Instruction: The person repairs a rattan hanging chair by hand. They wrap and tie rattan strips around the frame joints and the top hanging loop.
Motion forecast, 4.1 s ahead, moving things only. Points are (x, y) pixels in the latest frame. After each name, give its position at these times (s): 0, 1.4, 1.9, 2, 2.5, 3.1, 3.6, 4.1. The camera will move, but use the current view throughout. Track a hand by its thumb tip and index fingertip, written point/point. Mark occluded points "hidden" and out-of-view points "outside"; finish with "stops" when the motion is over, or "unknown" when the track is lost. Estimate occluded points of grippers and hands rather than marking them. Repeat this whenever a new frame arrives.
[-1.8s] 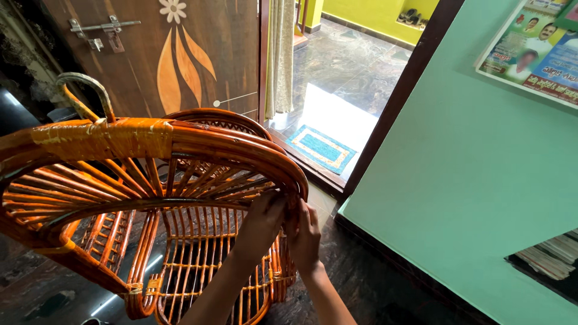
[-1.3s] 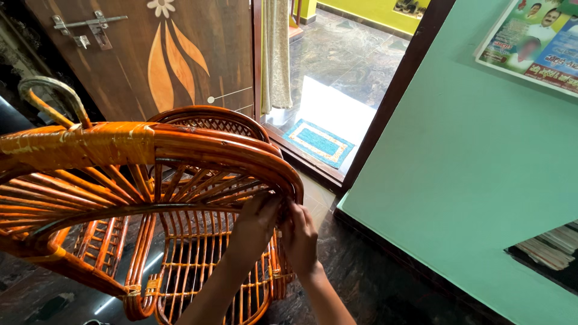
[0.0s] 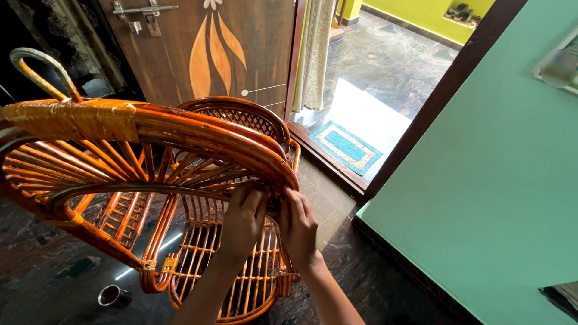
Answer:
orange-brown stained rag: (273, 194) (284, 202) (280, 201) (268, 183) (231, 204) (170, 181) (149, 189) (166, 193)
left hand: (266, 198)/(265, 191) (276, 199)/(274, 192) (272, 213)/(273, 206) (257, 198)/(254, 196) (224, 214)/(224, 203) (161, 190)/(159, 181) (139, 197)/(139, 188) (151, 205)/(151, 188)
right hand: (286, 201)/(286, 189) (289, 203)/(289, 200) (293, 206)/(294, 191) (277, 199)/(276, 182) (240, 219)/(239, 206) (191, 204)/(177, 181) (158, 210)/(146, 194) (189, 202)/(179, 195)

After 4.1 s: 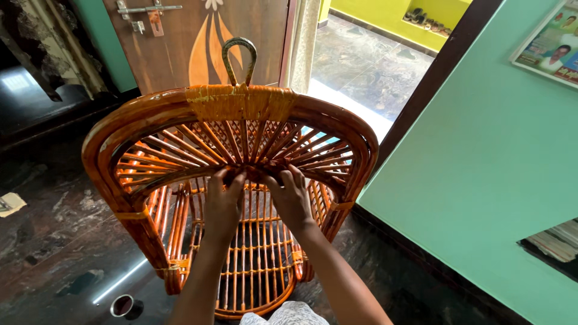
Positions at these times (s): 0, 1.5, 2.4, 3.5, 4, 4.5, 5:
rattan hanging chair: (246, 173) (270, 163) (232, 170) (259, 174) (245, 167) (238, 168) (244, 168)
orange-brown stained rag: (253, 173) (375, 160) (347, 193) (284, 150) (249, 148) (231, 168) (198, 153)
left hand: (244, 184)/(243, 170) (361, 179)/(361, 165) (342, 206)/(347, 191) (270, 165)/(274, 144) (235, 159)/(234, 140) (218, 181)/(220, 166) (187, 178)/(180, 154)
right hand: (270, 181)/(263, 175) (379, 168)/(384, 160) (346, 205)/(345, 189) (296, 160)/(295, 148) (262, 157)/(261, 143) (242, 177)/(236, 164) (222, 170)/(205, 148)

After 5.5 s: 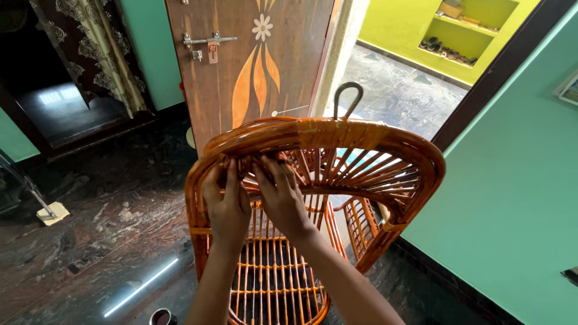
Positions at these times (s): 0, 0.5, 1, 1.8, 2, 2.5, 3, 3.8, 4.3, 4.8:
rattan hanging chair: (320, 190) (320, 187) (318, 186) (319, 188) (314, 185) (329, 185) (328, 180) (329, 182) (322, 190) (331, 188)
orange-brown stained rag: (246, 164) (258, 185) (223, 182) (229, 164) (234, 155) (277, 150) (320, 133) (361, 131) (355, 165) (386, 147)
left hand: (239, 183)/(232, 164) (251, 205)/(244, 187) (222, 204)/(208, 186) (223, 176)/(215, 162) (225, 171)/(218, 156) (266, 171)/(267, 147) (293, 144)/(300, 121) (348, 142)/(353, 119) (341, 182)/(347, 161) (366, 169)/(376, 149)
right hand: (266, 185)/(257, 167) (280, 201)/(269, 184) (231, 198)/(222, 183) (251, 175)/(242, 158) (257, 164)/(247, 147) (294, 161)/(290, 146) (345, 148)/(341, 133) (370, 151)/(373, 134) (366, 182)/(366, 168) (395, 168)/(400, 150)

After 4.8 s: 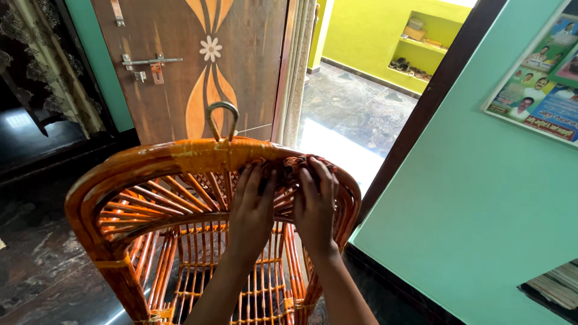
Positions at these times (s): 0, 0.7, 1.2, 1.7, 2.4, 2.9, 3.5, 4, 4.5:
rattan hanging chair: (226, 217) (224, 214) (229, 220) (236, 221) (231, 217) (241, 216) (222, 218) (220, 217) (236, 221)
orange-brown stained rag: (287, 169) (287, 200) (283, 217) (330, 203) (323, 224) (345, 201) (335, 231) (330, 256) (312, 198)
left hand: (267, 194)/(273, 172) (272, 225)/(271, 197) (275, 240)/(278, 219) (318, 217)/(325, 193) (310, 238)/(323, 219) (328, 213)/(335, 194) (326, 246)/(329, 228) (322, 263)/(327, 248) (300, 206)/(308, 191)
right hand: (300, 190)/(302, 172) (302, 213)/(303, 207) (289, 238)/(289, 231) (333, 213)/(337, 203) (330, 237)/(330, 226) (355, 211)/(357, 197) (339, 241)/(342, 227) (326, 264)/(330, 248) (321, 210)/(320, 198)

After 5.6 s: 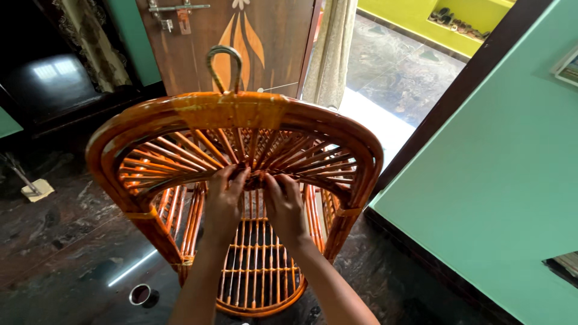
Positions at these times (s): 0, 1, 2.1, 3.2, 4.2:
rattan hanging chair: (244, 177) (250, 175) (240, 179) (218, 173) (232, 170)
orange-brown stained rag: (255, 179) (128, 175) (102, 181) (174, 121) (240, 48)
left hand: (232, 186)/(243, 168) (112, 183)/(106, 163) (87, 188)/(67, 170) (149, 145)/(133, 119) (238, 60)/(229, 42)
right hand: (265, 187)/(266, 176) (154, 189)/(143, 171) (135, 194)/(131, 176) (204, 137)/(196, 115) (242, 78)/(246, 34)

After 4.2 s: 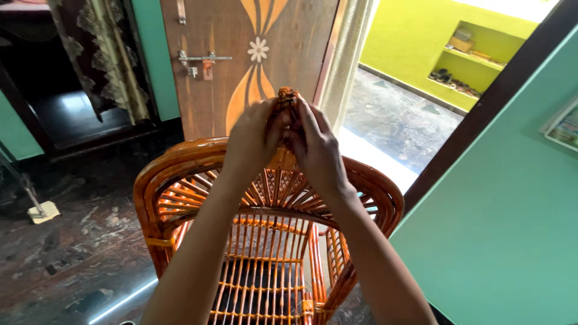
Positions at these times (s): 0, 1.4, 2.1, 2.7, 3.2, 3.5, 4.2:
orange-brown stained rag: (288, 107) (287, 129) (283, 130) (293, 159) (317, 205) (319, 208) (362, 181)
left hand: (284, 116)/(278, 101) (279, 122)/(280, 99) (268, 128)/(272, 113) (286, 175)/(287, 157) (304, 211)/(302, 194) (314, 218)/(310, 189) (356, 173)/(339, 153)
right hand: (288, 131)/(297, 98) (295, 160)/(301, 145) (287, 153)/(287, 136) (317, 185)/(316, 162) (330, 217)/(332, 199) (330, 217)/(334, 196) (362, 196)/(376, 178)

